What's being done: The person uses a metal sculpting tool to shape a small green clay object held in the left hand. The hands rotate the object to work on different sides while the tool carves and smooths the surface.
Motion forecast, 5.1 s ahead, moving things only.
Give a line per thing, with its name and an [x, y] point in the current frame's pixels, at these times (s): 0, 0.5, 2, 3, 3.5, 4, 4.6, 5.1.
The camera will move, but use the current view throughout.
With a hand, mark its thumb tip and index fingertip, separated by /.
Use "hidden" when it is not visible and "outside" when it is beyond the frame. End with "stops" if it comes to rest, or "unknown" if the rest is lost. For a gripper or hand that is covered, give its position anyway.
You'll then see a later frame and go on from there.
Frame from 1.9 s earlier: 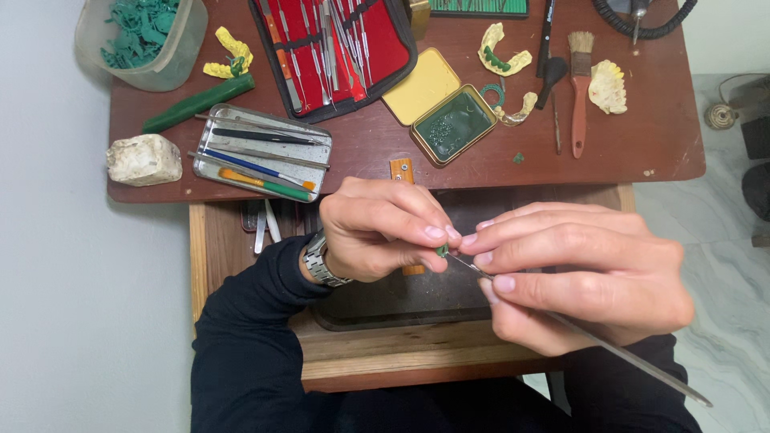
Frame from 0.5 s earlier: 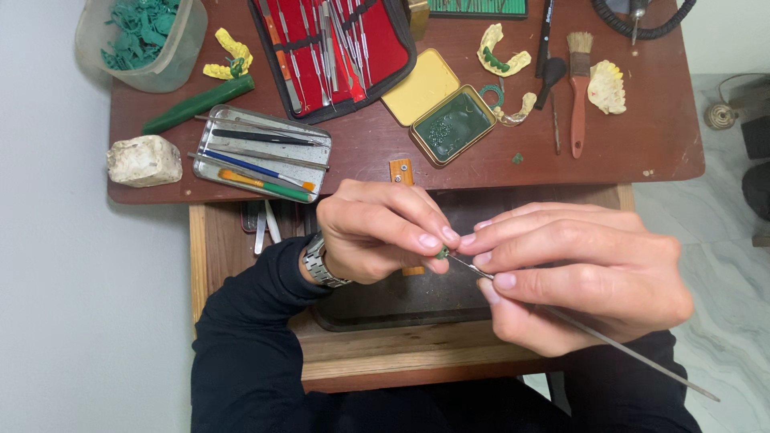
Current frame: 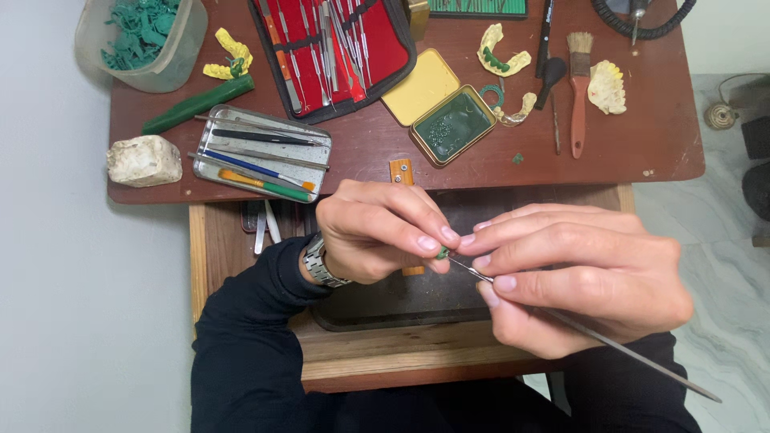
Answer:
long metal sculpting tool: [585, 330] [585, 325] [598, 317] [584, 342] [592, 328] [583, 336] [577, 335] [583, 329]
left hand: [446, 269]/[434, 251] [445, 269]/[432, 251] [444, 268]/[428, 253] [446, 264]/[423, 239] [448, 267]/[422, 246] [445, 266]/[429, 251] [443, 267]/[434, 251] [445, 262]/[440, 248]
right hand: [478, 280]/[500, 283] [482, 274]/[502, 281] [492, 278]/[515, 279] [497, 290]/[505, 306] [496, 275]/[516, 287] [490, 278]/[507, 294] [483, 281]/[502, 293] [484, 274]/[505, 286]

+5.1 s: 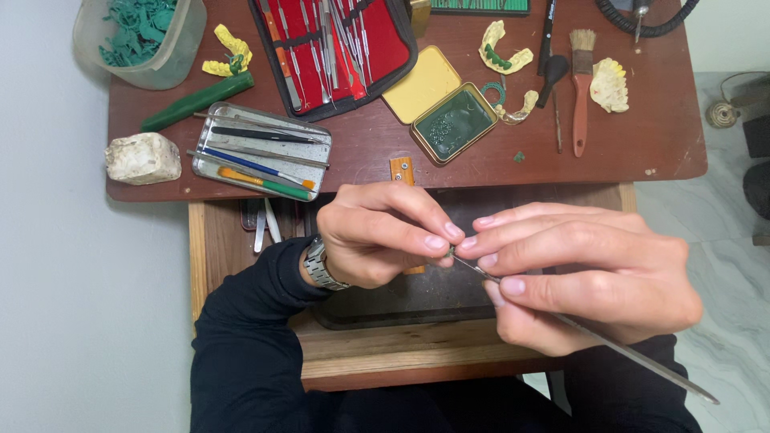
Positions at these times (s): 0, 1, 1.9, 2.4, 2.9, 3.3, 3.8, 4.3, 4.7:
right hand: [486, 275]/[507, 287] [487, 273]/[507, 289] [488, 278]/[506, 289] [490, 276]/[508, 293] [488, 277]/[503, 293] [490, 279]/[508, 291] [495, 280]/[515, 296] [494, 290]/[512, 299] [492, 282]/[517, 294]

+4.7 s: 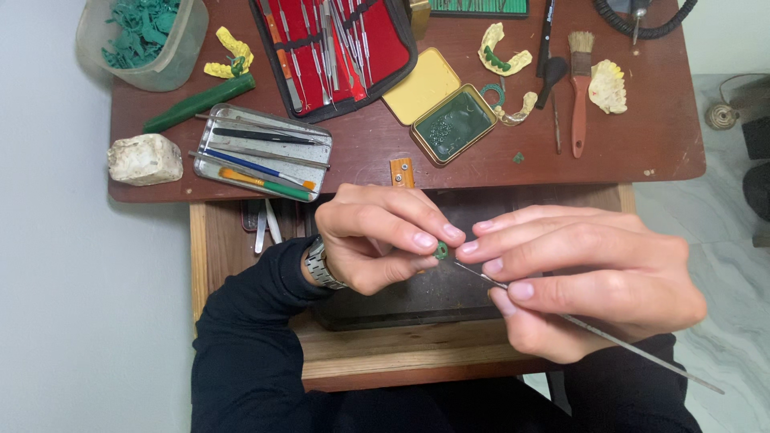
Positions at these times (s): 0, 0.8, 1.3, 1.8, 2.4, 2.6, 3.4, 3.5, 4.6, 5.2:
left hand: [437, 261]/[431, 244] [446, 277]/[424, 260] [448, 280]/[426, 266] [443, 272]/[430, 246] [448, 273]/[434, 258] stops

